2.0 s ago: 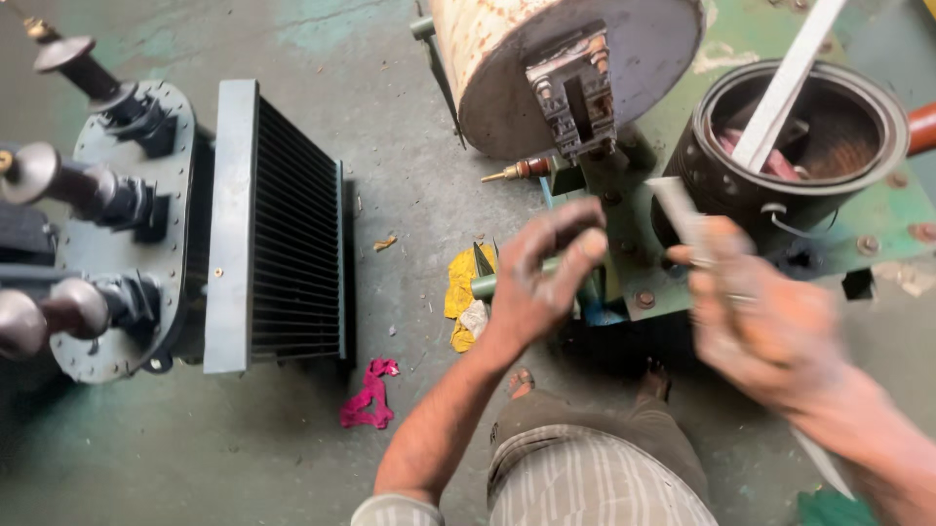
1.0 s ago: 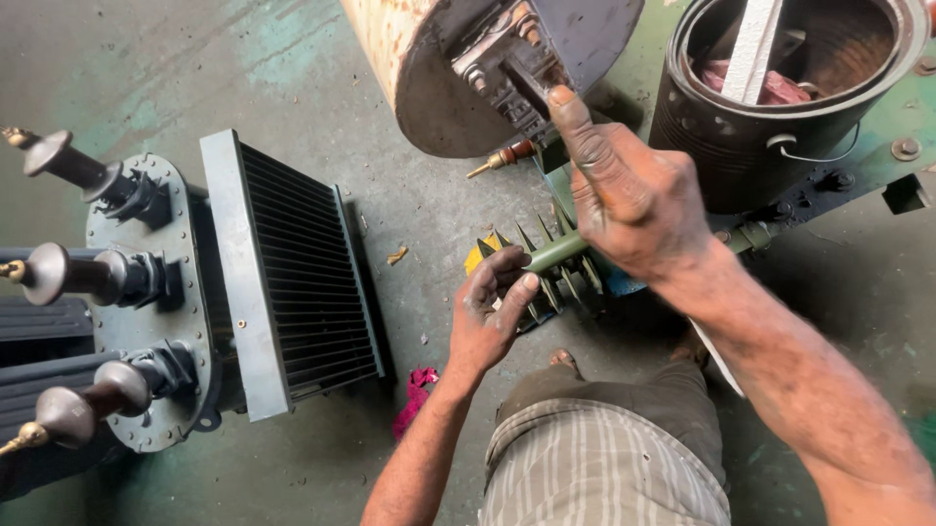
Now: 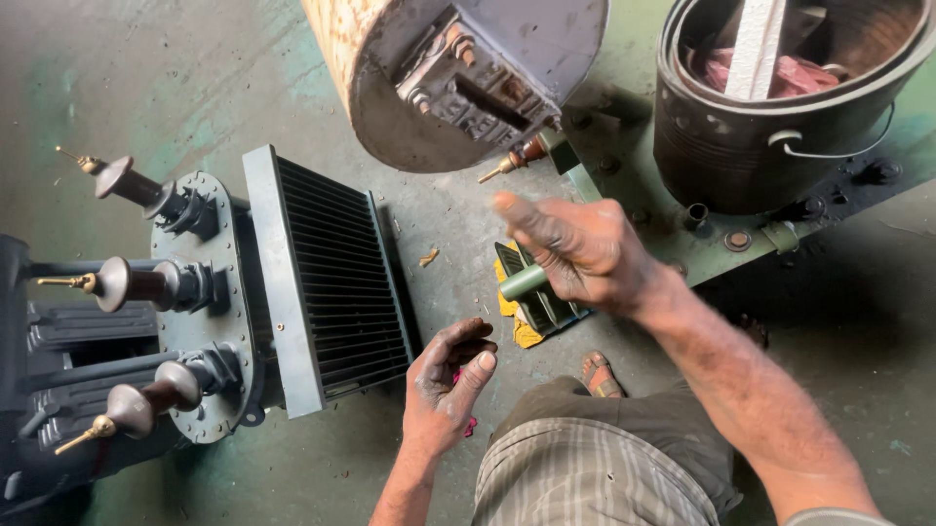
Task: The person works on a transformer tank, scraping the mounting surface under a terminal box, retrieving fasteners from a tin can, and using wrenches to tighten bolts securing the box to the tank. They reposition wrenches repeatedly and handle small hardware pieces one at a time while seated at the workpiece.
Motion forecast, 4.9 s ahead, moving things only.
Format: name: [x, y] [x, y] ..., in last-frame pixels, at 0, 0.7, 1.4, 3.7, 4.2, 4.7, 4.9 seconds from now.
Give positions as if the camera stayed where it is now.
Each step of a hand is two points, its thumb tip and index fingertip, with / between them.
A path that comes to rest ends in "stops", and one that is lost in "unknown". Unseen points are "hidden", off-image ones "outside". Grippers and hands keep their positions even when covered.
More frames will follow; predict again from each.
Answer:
black tin can: [780, 99] [780, 99] [780, 99] [761, 78] outside outside outside
long white strip: [563, 248] [550, 199] [563, 263] outside outside outside outside
bundle of white strips: [758, 48] [758, 48] [758, 48] outside hidden hidden hidden
left hand: [492, 359]/[481, 325] [438, 160]/[408, 135] [436, 107]/[414, 98] [773, 139]/[834, 24] unknown
right hand: [529, 227]/[507, 182] [502, 173]/[496, 121] [523, 254]/[528, 208] outside outside outside outside

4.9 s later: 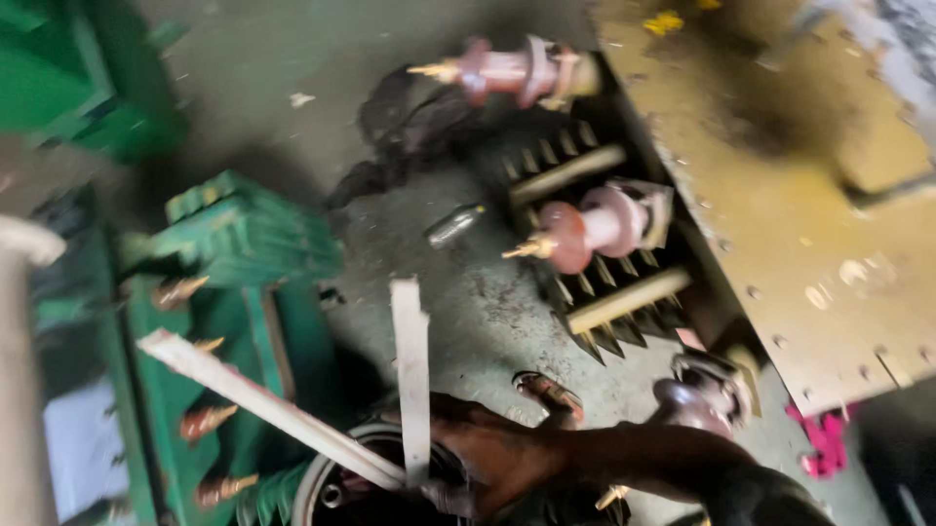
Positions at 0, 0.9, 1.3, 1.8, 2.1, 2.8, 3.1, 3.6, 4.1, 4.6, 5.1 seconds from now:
black tin can: [383, 482] [337, 290] [221, 112] outside outside [636, 36] [631, 62] [650, 42] [678, 83] [717, 104] [731, 135]
long white strip: [412, 380] [434, 189] outside outside outside [606, 68] [601, 81] [628, 74] [673, 150] [767, 208] [732, 248]
bundle of white strips: [271, 409] [346, 187] outside outside outside [639, 109] [630, 103] [673, 112] [736, 200] [786, 215] [764, 267]
pink rag: hidden [316, 283] [314, 101] outside outside hidden hidden hidden hidden [739, 83] [755, 106]
left hand: [144, 190]/[88, 163] [340, 359]/[337, 346] [242, 177]/[236, 168] outside outside [580, 53]/[586, 49] [578, 66]/[583, 66] [600, 48]/[605, 41] [633, 73]/[644, 67] [668, 78]/[688, 87] [677, 95]/[704, 108]
right hand: [438, 499]/[397, 426] [395, 300]/[422, 251] [449, 115]/[493, 91] [502, 91]/[533, 116] [502, 107]/[526, 135] [492, 127]/[491, 157] [483, 129]/[472, 158] [472, 118]/[464, 153] [481, 120]/[471, 146] [501, 135]/[486, 176] [784, 149]/[785, 222]

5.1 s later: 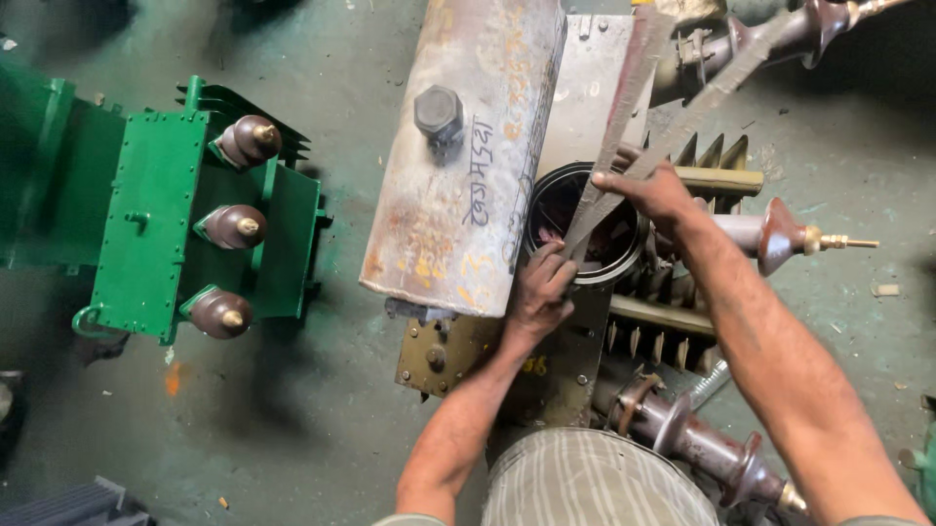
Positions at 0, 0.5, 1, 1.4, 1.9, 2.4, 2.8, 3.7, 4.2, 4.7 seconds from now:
bundle of white strips: [620, 124] [626, 125] [732, 366] [560, 416] [460, 441] [433, 439] [343, 446] [392, 378] [419, 340] [419, 340]
pink rag: [550, 237] [566, 224] stops
steel ring spanner: hidden hidden hidden hidden [581, 213] [669, 182] [666, 205] [660, 251] [590, 427] [588, 376]
steel ring spanner: hidden hidden hidden hidden hidden hidden hidden [674, 289] [591, 396] [568, 366]
left hand: [568, 299]/[572, 268] [583, 315]/[571, 277] [653, 403]/[657, 361] [560, 427]/[547, 392] [503, 435]/[500, 399] [514, 426]/[518, 407] [443, 454]/[454, 444] [470, 271]/[463, 249] [551, 407]/[574, 397] [570, 400]/[576, 398]
right hand: [588, 177]/[602, 138] [596, 177]/[595, 173] [785, 392]/[735, 349] [588, 233]/[595, 216] [573, 220]/[568, 201] [627, 184]/[621, 183] [552, 236]/[564, 233] [717, 201]/[703, 199] [630, 356]/[614, 358] [626, 319]/[634, 293]

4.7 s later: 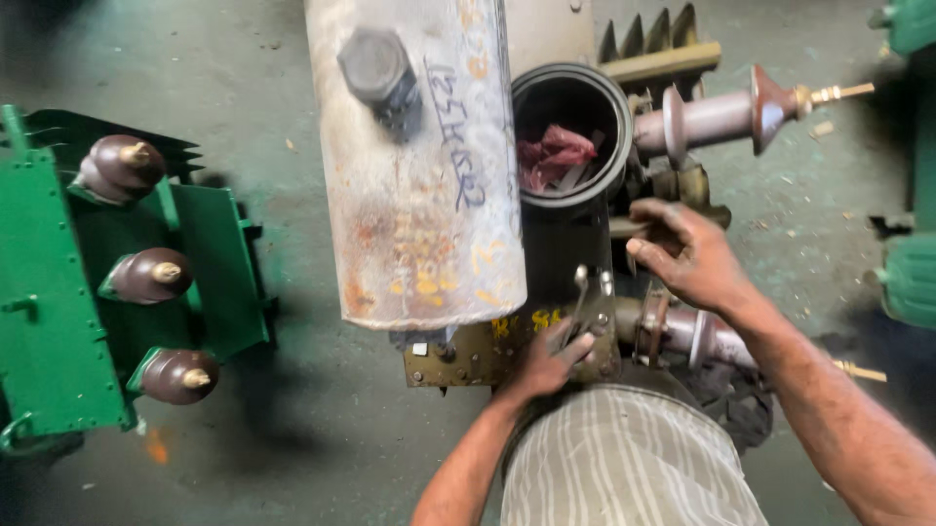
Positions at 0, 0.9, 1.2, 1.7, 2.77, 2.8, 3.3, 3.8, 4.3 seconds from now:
pink rag: [556, 156] [587, 140] outside [561, 56] [548, 45] stops
steel ring spanner: [600, 310] [635, 311] [652, 312] [660, 316] [662, 299] [662, 301] [665, 306] [663, 306] [674, 308]
steel ring spanner: [576, 307] [628, 303] [652, 302] [661, 304] [662, 288] [662, 289] [664, 296] [664, 296] [672, 299]
small white scraps: [564, 192] [564, 192] [564, 192] [564, 192] [600, 147] [606, 128] hidden hidden hidden
left hand: [590, 341]/[594, 336] [601, 323]/[597, 287] [617, 322]/[614, 280] [626, 340]/[621, 286] [606, 306]/[615, 285] [610, 305]/[618, 286] [610, 321]/[618, 293] [611, 323]/[619, 293] [616, 329]/[626, 297]
right hand: [632, 242]/[631, 209] [603, 143]/[595, 135] [619, 13]/[613, 15] [549, 76]/[550, 61] [628, 165]/[603, 142] [629, 154]/[605, 131] [587, 189]/[571, 165] [580, 247]/[588, 247] [591, 215]/[576, 198]

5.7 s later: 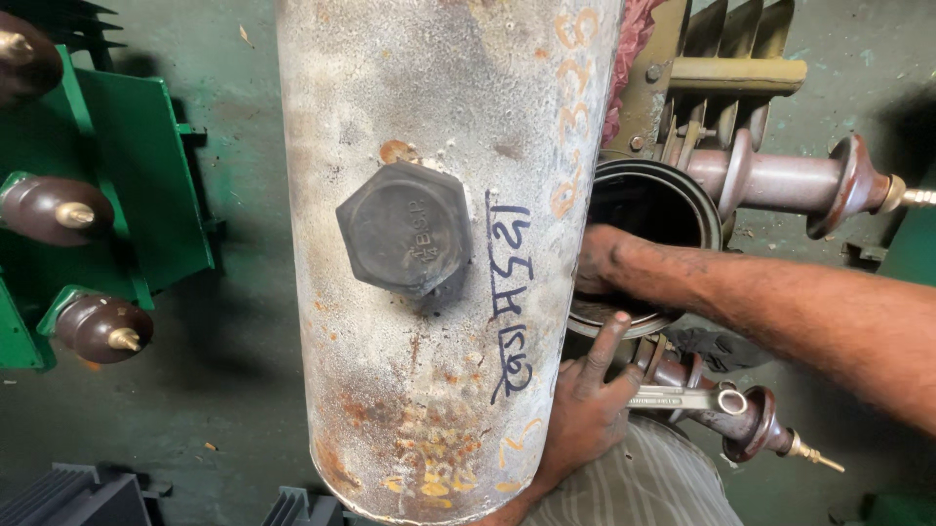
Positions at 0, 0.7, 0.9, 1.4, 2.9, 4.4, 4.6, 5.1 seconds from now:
steel ring spanner: [684, 399] [685, 403] [682, 400] [572, 390] [500, 402] stops
steel ring spanner: [682, 390] [683, 393] [679, 391] [569, 377] [504, 342] stops
open-end spanner: hidden hidden hidden hidden [529, 387] [520, 353] [535, 354] [560, 319]
left hand: [615, 403]/[630, 378] [616, 402]/[628, 384] [611, 409]/[624, 386] [547, 391]/[546, 374] [517, 380]/[517, 368] [480, 391]/[475, 363] [481, 356]/[481, 332] [475, 335]/[477, 314]
right hand: [602, 275]/[579, 267] [598, 277]/[609, 276] [585, 278]/[590, 275] [583, 245]/[575, 235] [558, 402]/[549, 392] [534, 368]/[534, 376] [538, 361]/[538, 357] [553, 331]/[553, 317]

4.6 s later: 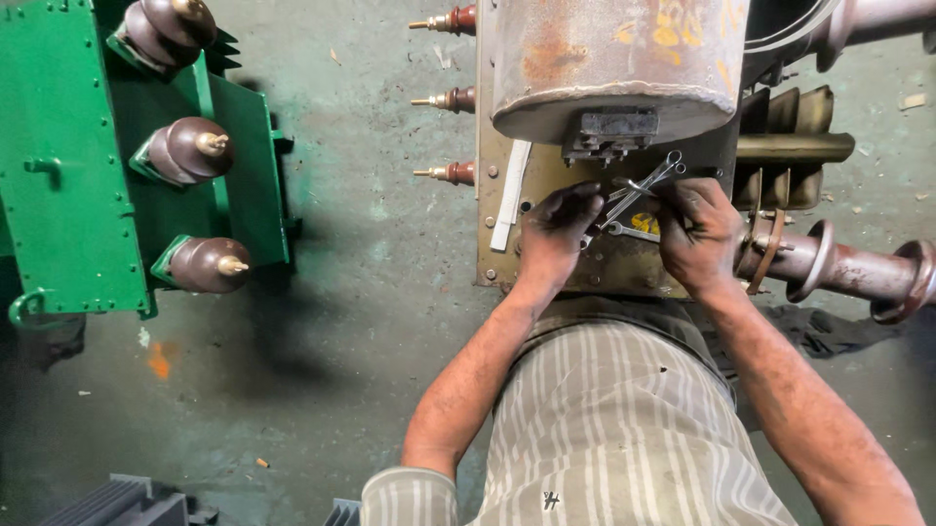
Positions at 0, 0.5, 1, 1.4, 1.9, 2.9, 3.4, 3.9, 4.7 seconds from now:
steel ring spanner: [632, 197] [632, 197] [632, 197] [632, 197] [632, 197] [632, 197] [606, 241] [591, 243] [616, 218]
steel ring spanner: [617, 194] [617, 194] [617, 194] [617, 194] [617, 194] [617, 194] [605, 199] [602, 208] [637, 180]
open-end spanner: [654, 194] [671, 177] [725, 201] [655, 186] [643, 176] [658, 217] hidden hidden [651, 223]
left hand: [597, 202]/[593, 187] [589, 183]/[588, 172] [585, 178]/[590, 181] [597, 193]/[592, 174] [601, 182]/[601, 174] [592, 234]/[596, 218] [563, 281]/[559, 269] [571, 258]/[559, 261] [585, 182]/[593, 174]
right hand: [657, 204]/[659, 195] [664, 192]/[663, 178] [725, 200]/[745, 191] [674, 191]/[688, 184] [662, 183]/[673, 182] [667, 230]/[672, 214] [628, 209]/[620, 171] [631, 221]/[616, 200] [670, 200]/[665, 179]

